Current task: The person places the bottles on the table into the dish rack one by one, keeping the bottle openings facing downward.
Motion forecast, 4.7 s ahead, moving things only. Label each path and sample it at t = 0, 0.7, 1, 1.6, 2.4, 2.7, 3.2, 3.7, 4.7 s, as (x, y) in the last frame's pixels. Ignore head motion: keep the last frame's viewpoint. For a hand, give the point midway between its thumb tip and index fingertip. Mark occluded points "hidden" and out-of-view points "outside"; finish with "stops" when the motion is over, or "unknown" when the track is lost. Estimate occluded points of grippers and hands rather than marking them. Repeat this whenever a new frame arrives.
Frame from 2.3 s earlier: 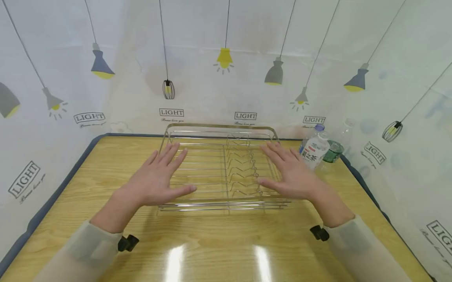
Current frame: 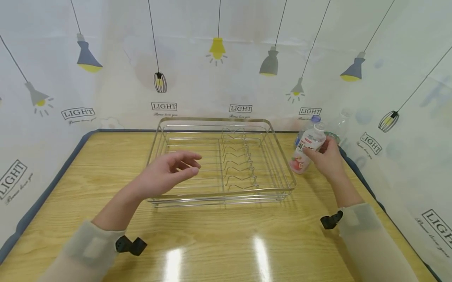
pink and white peach tea bottle: (307, 149) (316, 141) (325, 131) (295, 130) (246, 153) (236, 162) (228, 160) (223, 155) (221, 157)
left hand: (202, 164) (203, 166) (204, 166) (211, 163) (222, 147) (223, 150) (215, 152) (201, 154) (206, 160)
right hand: (308, 142) (317, 137) (327, 126) (296, 125) (249, 144) (237, 155) (235, 158) (246, 154) (247, 156)

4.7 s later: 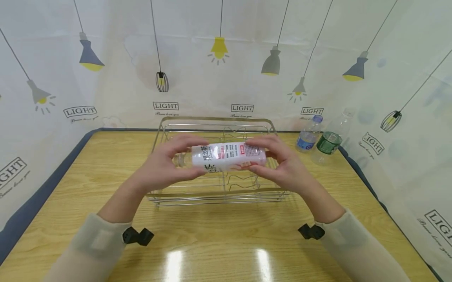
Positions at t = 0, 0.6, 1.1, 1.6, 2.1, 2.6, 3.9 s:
pink and white peach tea bottle: (222, 156) (223, 157) (224, 143) (220, 141) (222, 142) stops
left hand: (208, 159) (216, 161) (212, 150) (213, 145) (216, 147) (218, 150) (214, 150)
right hand: (249, 156) (248, 151) (254, 142) (241, 146) (234, 142) (231, 140) (230, 139)

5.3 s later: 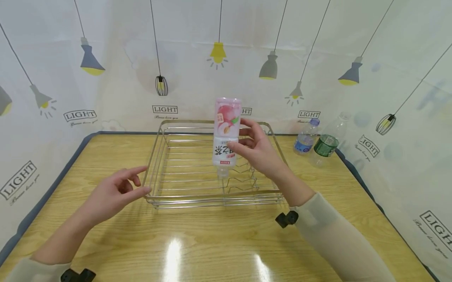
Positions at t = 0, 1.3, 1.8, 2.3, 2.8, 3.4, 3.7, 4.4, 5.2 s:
pink and white peach tea bottle: (227, 136) (202, 99) (193, 97) (179, 100) (176, 105) (174, 120) (173, 123) (173, 128) (175, 128)
right hand: (233, 132) (210, 98) (200, 96) (186, 99) (183, 103) (182, 116) (181, 120) (181, 124) (183, 128)

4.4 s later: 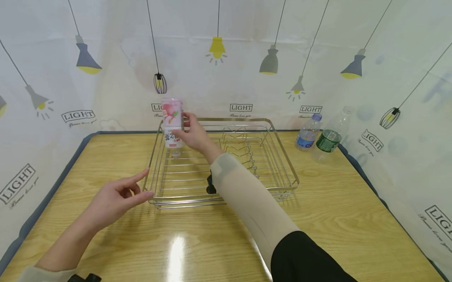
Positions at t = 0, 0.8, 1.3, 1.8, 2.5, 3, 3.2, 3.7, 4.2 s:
right hand: (181, 123) (183, 127) (181, 129) (181, 129) (186, 122) (185, 106) (182, 101) (199, 97) (236, 119)

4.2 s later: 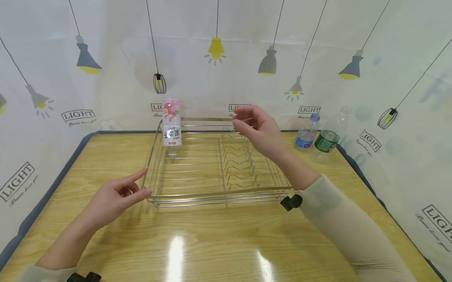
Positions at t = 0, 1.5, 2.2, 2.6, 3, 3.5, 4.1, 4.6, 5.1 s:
clear bottle with green label: (329, 136) (329, 136) (329, 136) (327, 137) (328, 137) (329, 131) (307, 121) (275, 125) (250, 137)
right hand: (234, 119) (346, 125) (335, 127) (331, 127) (331, 128) (331, 122) (311, 111) (277, 115) (251, 125)

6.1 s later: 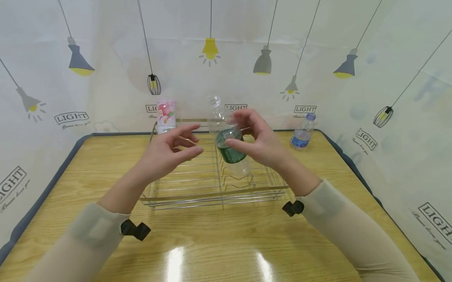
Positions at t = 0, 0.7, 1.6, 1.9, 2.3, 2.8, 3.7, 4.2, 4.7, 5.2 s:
clear bottle with green label: (229, 141) (222, 146) (208, 139) (208, 139) (210, 140) (206, 147) (203, 145) (201, 134) (209, 139) (211, 141)
left hand: (203, 138) (211, 133) (186, 133) (185, 134) (171, 127) (193, 146) (197, 149) (198, 141) (206, 145) (208, 147)
right hand: (230, 130) (221, 140) (237, 143) (238, 144) (240, 143) (236, 145) (240, 138) (232, 135) (221, 130) (216, 131)

